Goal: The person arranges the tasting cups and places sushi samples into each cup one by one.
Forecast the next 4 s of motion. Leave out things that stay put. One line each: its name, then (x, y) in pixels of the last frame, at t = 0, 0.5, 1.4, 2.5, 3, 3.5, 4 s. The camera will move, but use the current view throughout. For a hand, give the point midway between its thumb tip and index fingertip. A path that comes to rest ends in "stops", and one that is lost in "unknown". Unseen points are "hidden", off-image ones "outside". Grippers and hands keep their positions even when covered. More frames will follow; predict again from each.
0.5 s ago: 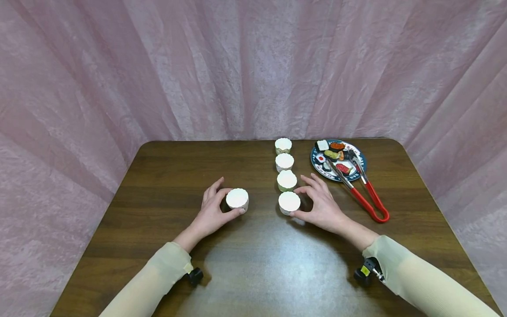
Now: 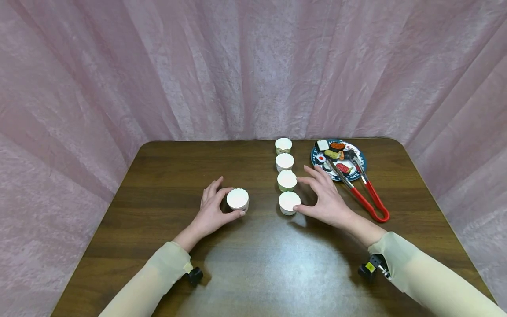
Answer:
right hand: (293, 193) (265, 193) (238, 197) (237, 200) (237, 201) (237, 200) (237, 196)

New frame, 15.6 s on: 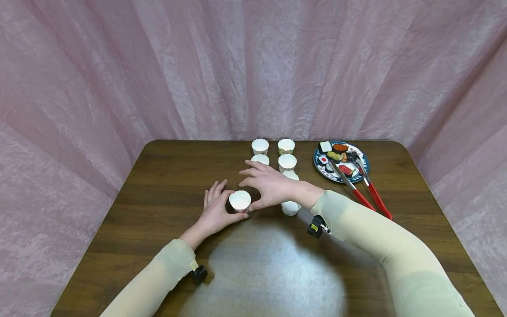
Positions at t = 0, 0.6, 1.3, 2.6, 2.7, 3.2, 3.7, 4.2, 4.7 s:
right hand: (243, 197) (239, 202) (240, 202) (241, 201) (241, 201) (242, 202) (241, 203) (240, 203) (237, 205)

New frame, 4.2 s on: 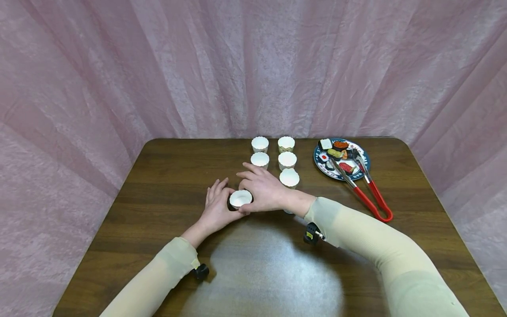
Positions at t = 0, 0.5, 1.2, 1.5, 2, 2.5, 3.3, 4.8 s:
pinkish paper tasting cup: (241, 200) (240, 200) (238, 196) (238, 193) (255, 176) (260, 182) stops
right hand: (240, 201) (236, 204) (236, 203) (238, 196) (256, 179) (261, 184) (254, 182) (234, 205)

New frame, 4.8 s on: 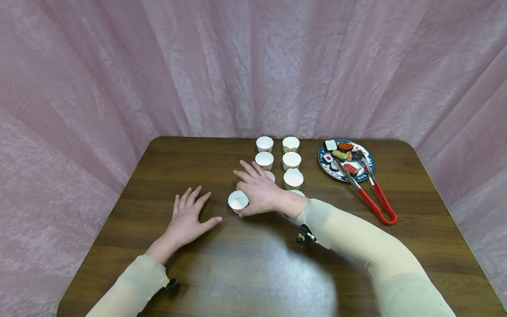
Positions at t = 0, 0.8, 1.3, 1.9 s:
white paper tasting cup: (238, 202) (251, 200) (265, 205) hidden
left hand: (214, 205) (216, 206) (225, 206) unknown
right hand: (238, 203) (249, 202) (263, 205) unknown

